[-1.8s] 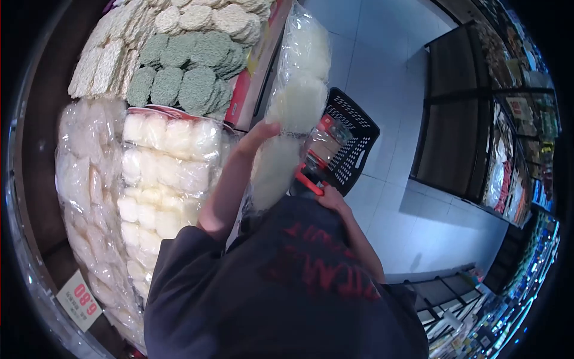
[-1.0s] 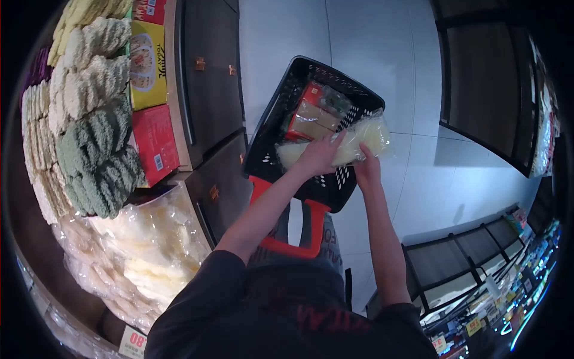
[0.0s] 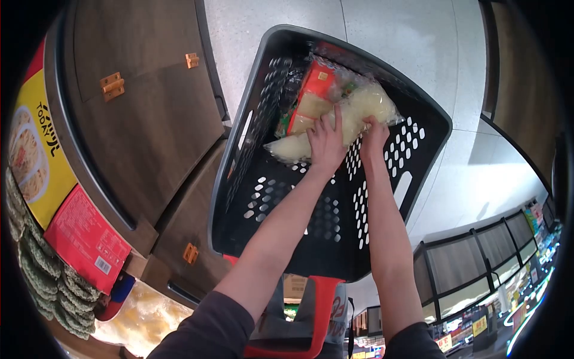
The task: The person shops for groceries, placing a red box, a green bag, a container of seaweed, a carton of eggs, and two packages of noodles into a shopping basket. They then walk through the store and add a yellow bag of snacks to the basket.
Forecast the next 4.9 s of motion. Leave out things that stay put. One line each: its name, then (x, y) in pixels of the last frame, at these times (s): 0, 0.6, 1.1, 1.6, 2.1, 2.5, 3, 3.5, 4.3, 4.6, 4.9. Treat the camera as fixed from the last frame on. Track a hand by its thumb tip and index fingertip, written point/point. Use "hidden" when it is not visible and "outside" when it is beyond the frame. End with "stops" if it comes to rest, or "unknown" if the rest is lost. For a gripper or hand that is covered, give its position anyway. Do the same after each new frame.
clear pack of white noodles: (336, 124) (312, 99) (313, 104) (312, 103) (316, 117) stops
black shopping basket with red handle: (325, 157) (325, 157) (325, 157) (325, 157) (325, 157) (319, 262) (328, 293) (433, 281) (479, 257) (498, 260) (499, 236)
left hand: (341, 145)/(336, 105) (321, 128)/(293, 98) (297, 150)/(288, 134) (298, 147)/(290, 131) (285, 198)/(286, 177) (271, 346)/(263, 339) outside/(238, 357) outside (501, 280)/(500, 270) (508, 281)/(507, 273) (499, 185)/(494, 174)
right hand: (365, 117)/(367, 112) (325, 86)/(335, 81) (333, 82)/(352, 74) (328, 92)/(337, 67) (316, 215)/(315, 200) outside/(284, 351) (255, 354)/(271, 347) outside/(295, 345) (474, 307)/(474, 294) (483, 291)/(479, 284) (485, 281)/(482, 280)

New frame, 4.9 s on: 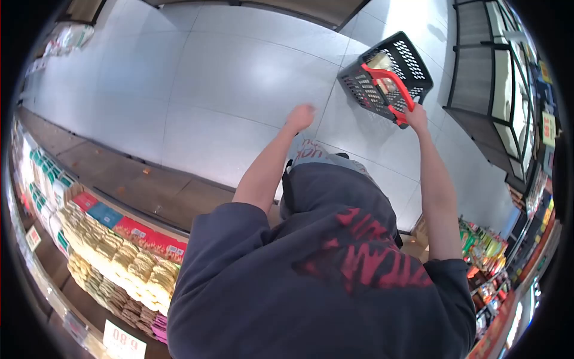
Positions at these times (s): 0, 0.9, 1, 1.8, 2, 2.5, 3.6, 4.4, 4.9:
black shopping basket with red handle: (386, 79) (427, 68) (430, 66) (456, 25) (461, 11) outside outside hidden hidden
left hand: (312, 113)/(312, 109) (436, 81)/(429, 78) (436, 83)/(428, 81) (466, 40)/(460, 38) (476, 25)/(475, 23) unknown
right hand: (404, 106)/(409, 105) (413, 99)/(416, 105) (419, 97)/(421, 104) (459, 47)/(461, 51) (467, 36)/(468, 39) (475, 15)/(478, 18) (470, 1)/(475, 7) unknown

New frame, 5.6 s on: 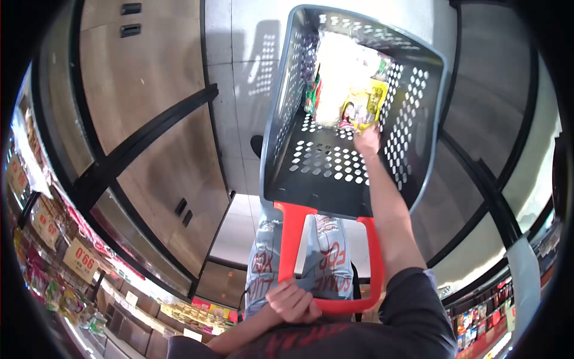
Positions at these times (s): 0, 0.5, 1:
black shopping basket with red handle: (352, 117) (354, 190) outside
yellow snack bag: (363, 104) (369, 180) (369, 180)
left hand: (309, 299)/(307, 296) (321, 296)/(312, 298) (373, 201)/(353, 196)
right hand: (355, 132)/(377, 122) (338, 305)/(341, 290) (393, 225)/(402, 217)

